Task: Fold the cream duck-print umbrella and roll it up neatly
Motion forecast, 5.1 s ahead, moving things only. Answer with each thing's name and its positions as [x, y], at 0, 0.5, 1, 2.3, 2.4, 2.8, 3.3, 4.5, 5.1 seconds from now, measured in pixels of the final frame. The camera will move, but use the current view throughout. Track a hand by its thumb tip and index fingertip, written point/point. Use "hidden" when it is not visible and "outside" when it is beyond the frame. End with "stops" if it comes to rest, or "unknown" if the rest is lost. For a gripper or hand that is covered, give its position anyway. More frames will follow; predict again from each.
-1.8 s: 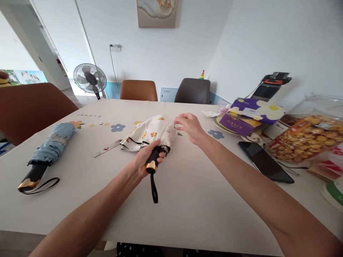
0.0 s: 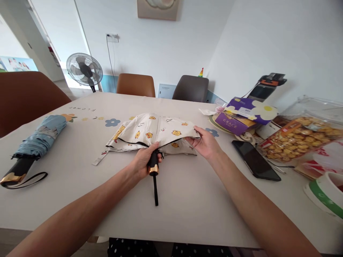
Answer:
cream duck-print umbrella: [155, 136] [154, 136] [150, 136] [149, 131] [149, 128] [152, 131] [163, 136] [154, 136] [153, 138]
left hand: [160, 143]/[157, 149] [155, 139]/[156, 148] [156, 143]/[157, 149] [152, 135]/[157, 142] [149, 133]/[155, 140] [153, 137]/[160, 146] [164, 145]/[165, 155] [157, 141]/[157, 147] [158, 141]/[157, 148]
right hand: [194, 126]/[192, 125] [186, 125]/[186, 122] [155, 110]/[163, 117] [166, 132]/[167, 141] [167, 142]/[167, 154] [171, 136]/[162, 147] [165, 139]/[163, 146] [190, 134]/[190, 140] [185, 136]/[184, 137]

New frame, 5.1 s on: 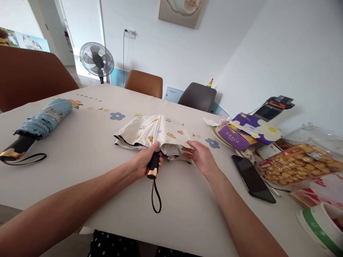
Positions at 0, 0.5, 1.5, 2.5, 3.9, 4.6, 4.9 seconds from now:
cream duck-print umbrella: [157, 138] [157, 137] [151, 138] [158, 138] [160, 137] [153, 135] [148, 135]
left hand: [161, 142]/[160, 149] [160, 143]/[161, 150] [161, 143]/[160, 150] [161, 144]/[160, 150] [161, 144]/[161, 150] [163, 150]/[162, 152] [167, 148]/[160, 155]
right hand: [189, 141]/[187, 143] [171, 105]/[173, 108] [135, 107]/[137, 110] unknown

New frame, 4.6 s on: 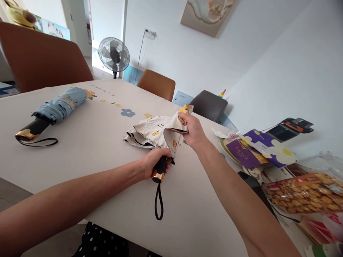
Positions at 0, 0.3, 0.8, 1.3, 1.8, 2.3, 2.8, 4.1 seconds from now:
cream duck-print umbrella: [163, 138] [158, 137] [162, 130] [171, 135] [177, 131] [171, 135] [173, 135] [192, 151]
left hand: [172, 155]/[170, 156] [177, 153]/[168, 159] [170, 139]/[169, 144] [172, 139]/[171, 152] [172, 141]/[175, 152] [173, 141]/[173, 152] [179, 149]/[172, 165] [177, 157]/[174, 164]
right hand: [178, 113]/[179, 114] [160, 116]/[161, 117] [189, 121]/[190, 122] [188, 140]/[176, 145] [233, 116]/[222, 122] [213, 156]/[209, 159] [176, 154]/[170, 160] [191, 162]/[187, 161]

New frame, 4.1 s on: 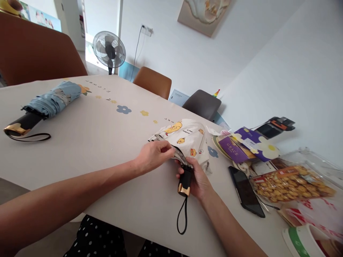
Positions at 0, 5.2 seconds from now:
cream duck-print umbrella: [186, 146] [182, 130]
left hand: [172, 152]/[169, 159] [168, 119]/[170, 124]
right hand: [185, 156]/[181, 156] [176, 140]/[175, 145]

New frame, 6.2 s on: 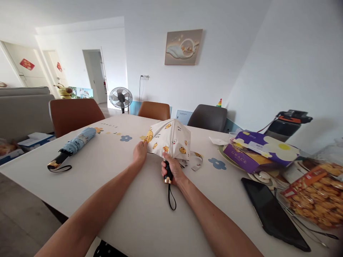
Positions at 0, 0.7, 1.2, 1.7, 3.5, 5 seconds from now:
cream duck-print umbrella: [169, 143] [171, 144] [168, 145] [164, 143] [170, 148] [160, 150]
left hand: [147, 142]/[146, 147] [168, 147]/[167, 150] [169, 149]/[166, 152] unknown
right hand: [164, 152]/[166, 162] [162, 155]/[163, 166] [161, 155]/[160, 165] [157, 159]/[163, 170] [157, 159]/[154, 161] [157, 161]/[160, 166]

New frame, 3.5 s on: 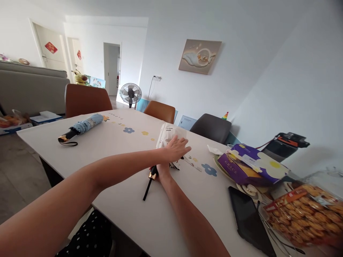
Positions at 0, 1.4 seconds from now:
cream duck-print umbrella: [168, 144] [158, 144]
left hand: [177, 151]/[187, 150] [131, 141]/[132, 137]
right hand: [153, 152]/[151, 153] [154, 153]/[155, 158]

